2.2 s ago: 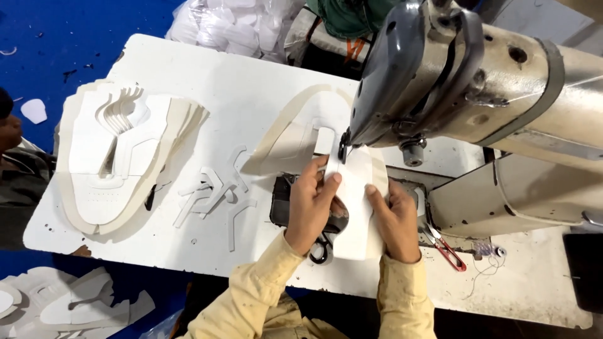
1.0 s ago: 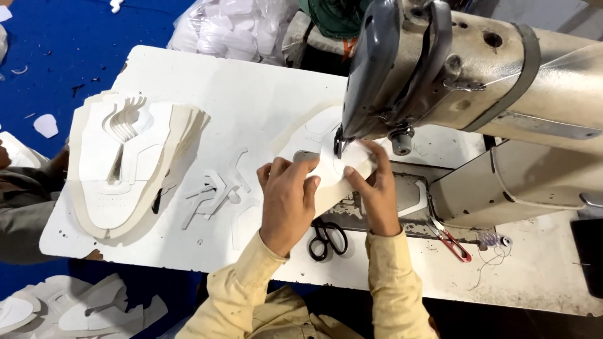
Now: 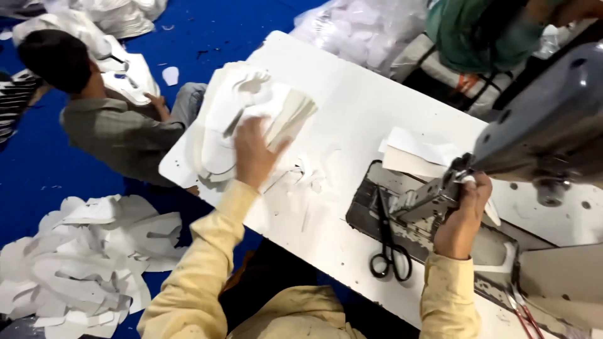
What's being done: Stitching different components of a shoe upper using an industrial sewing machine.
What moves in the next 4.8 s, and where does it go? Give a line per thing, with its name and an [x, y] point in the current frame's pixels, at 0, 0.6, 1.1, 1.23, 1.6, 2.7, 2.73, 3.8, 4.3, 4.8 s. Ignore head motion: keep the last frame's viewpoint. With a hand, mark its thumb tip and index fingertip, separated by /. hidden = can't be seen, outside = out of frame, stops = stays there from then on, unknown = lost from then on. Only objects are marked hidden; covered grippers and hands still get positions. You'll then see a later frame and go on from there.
white and beige shoe upper: [240, 115] [246, 110] [390, 257] [406, 265] [412, 254] [411, 259] [412, 257] stops
small white angled strip: [335, 157] [335, 157] [335, 157] [335, 157] [335, 157] [371, 179] [372, 179] [395, 245] [402, 246] [402, 246]
left hand: [290, 140]/[267, 116] [225, 128]/[196, 120] [343, 253]/[348, 234] [365, 267]/[369, 251] [350, 197]/[352, 196] [356, 182]/[353, 178] [356, 190]/[352, 185] [384, 262]/[384, 255] [391, 260]/[390, 249] [391, 262]/[391, 254]
right hand: [473, 184]/[471, 170] [405, 264]/[420, 247] [422, 308]/[426, 307] [447, 305]/[480, 298] [394, 286]/[411, 269] [390, 286]/[405, 271] [391, 285]/[405, 270] [393, 286]/[401, 259] stops

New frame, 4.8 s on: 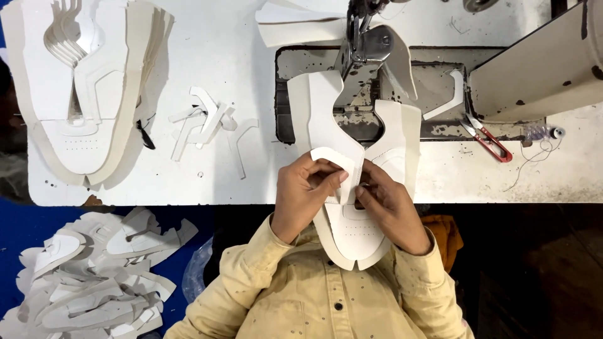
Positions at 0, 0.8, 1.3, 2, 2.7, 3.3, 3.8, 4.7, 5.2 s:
white and beige shoe upper: [354, 165] [354, 166] [344, 169] [342, 164] [352, 155] [361, 122] [339, 100] [335, 98] [323, 109]
small white angled strip: [341, 161] [343, 162] [330, 173] [330, 170] [344, 166] [368, 106] [364, 62] [359, 45] [347, 42]
left hand: [343, 174]/[341, 163] [337, 171]/[331, 161] [322, 168]/[315, 145] [311, 165]/[317, 156] [324, 164]/[324, 150] [357, 109]/[353, 85] [350, 66]/[341, 45] [352, 61]/[323, 1] [349, 49]/[333, 21]
right hand: [357, 191]/[354, 160] [346, 206]/[356, 164] [339, 210]/[349, 171] [338, 206]/[351, 173] [341, 204]/[361, 177] [350, 150]/[340, 145] [342, 104]/[330, 111] [357, 86]/[349, 96] [368, 58]/[351, 89]

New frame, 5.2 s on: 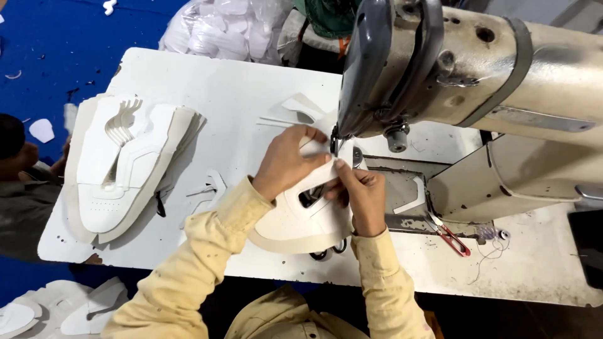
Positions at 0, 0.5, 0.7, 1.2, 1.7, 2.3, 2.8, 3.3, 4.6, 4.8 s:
white and beige shoe upper: [303, 110] [303, 110] [303, 110] [303, 110] [239, 124] [241, 111] [290, 79] hidden hidden hidden
white and beige shoe upper: [309, 193] [334, 200] [351, 188] [337, 185] [337, 185] [337, 185] [343, 190] [345, 180] [337, 159] [310, 159]
small white angled strip: [325, 153] [327, 164] [333, 165] [324, 162] [324, 162] [324, 162] [330, 168] [328, 160] [312, 142] [293, 144]
black scissors: [325, 250] [325, 250] [325, 250] [311, 251] [320, 256] [305, 222] hidden hidden [315, 238] [315, 238]
left hand: [327, 157]/[318, 141] [327, 164]/[317, 148] [329, 177]/[317, 162] [278, 156]/[259, 137] [259, 147]/[242, 135] [232, 113]/[221, 98] [334, 171]/[310, 140] [328, 162]/[318, 140] [320, 157]/[308, 131] [325, 185]/[311, 158]
right hand: [340, 163]/[329, 182] [375, 234]/[377, 212] [430, 217]/[447, 190] [325, 246]/[329, 230] [316, 248]/[323, 251] [299, 243]/[308, 241] [401, 219]/[403, 193] [366, 213]/[383, 185] [481, 186]/[515, 155] [535, 214]/[579, 189]

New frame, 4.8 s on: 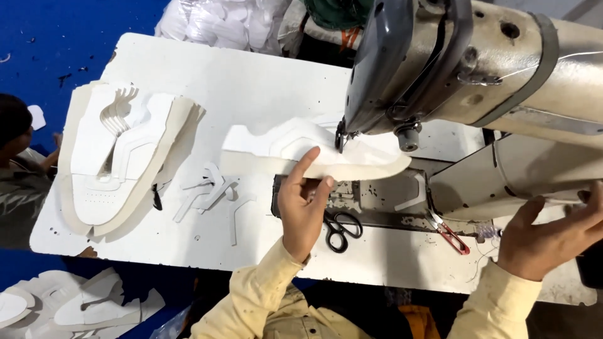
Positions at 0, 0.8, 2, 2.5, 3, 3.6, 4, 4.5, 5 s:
white and beige shoe upper: [316, 153] [313, 170] [333, 168] [339, 167] [332, 164] [361, 150] [329, 140] [329, 140] [262, 120]
small white angled strip: [300, 137] [314, 163] [331, 168] [328, 157] [321, 159] hidden hidden hidden hidden
left hand: [331, 181]/[316, 152] [288, 177]/[287, 163] [333, 177]/[329, 156] [331, 160]/[320, 140] [318, 183]/[311, 161] [320, 124]/[330, 121] [276, 224]/[275, 221] [292, 218]/[293, 214] [273, 145]/[273, 141]
right hand: [544, 215]/[594, 192] [515, 223]/[564, 201] [363, 186]/[357, 184] [350, 175]/[344, 179] [344, 174]/[388, 156] [348, 160]/[374, 139] [457, 201]/[464, 165] unknown

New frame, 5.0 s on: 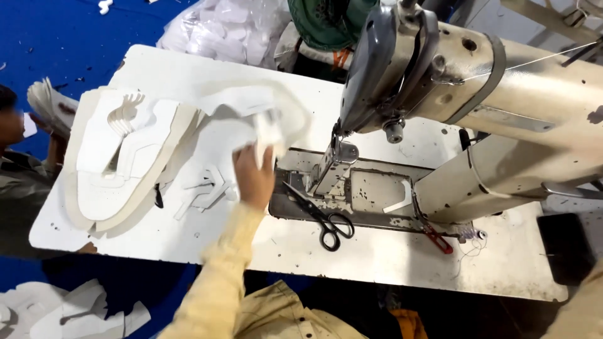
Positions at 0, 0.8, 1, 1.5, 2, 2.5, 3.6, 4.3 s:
white and beige shoe upper: [264, 122] [238, 169] [237, 168] [234, 172] [258, 109] [311, 132] stops
black scissors: [322, 218] [314, 235] [333, 240] [318, 226] [310, 235] [322, 222] stops
left hand: [273, 146]/[272, 143] [248, 182]/[249, 177] [244, 182]/[249, 178] [244, 181]/[249, 176] [261, 125]/[268, 118] [286, 238]/[281, 222] [292, 244]/[290, 230] [293, 243]/[291, 230]

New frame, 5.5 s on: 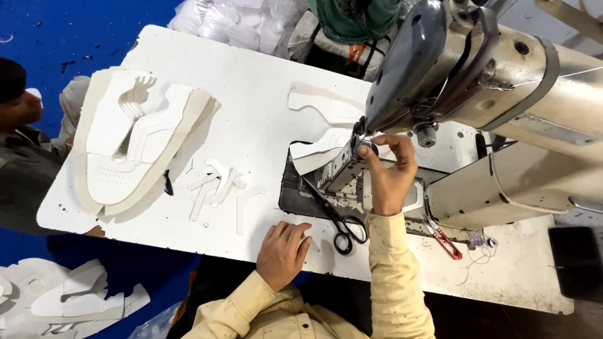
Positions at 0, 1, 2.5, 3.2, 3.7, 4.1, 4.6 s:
white and beige shoe upper: [134, 143] [136, 137] [328, 219] [327, 214] [333, 214] stops
small white angled strip: [241, 200] [241, 200] [255, 197] [293, 231] [282, 229] [320, 212] [319, 213]
left hand: [309, 239]/[308, 227] [188, 160]/[148, 144] [271, 216]/[265, 209] [302, 236]/[299, 230] [282, 243]/[280, 241] [320, 230]/[316, 228] [321, 228]/[316, 225]
right hand: [359, 147]/[375, 145] [392, 222]/[395, 215] [322, 249]/[332, 229] [325, 238]/[329, 219] stops

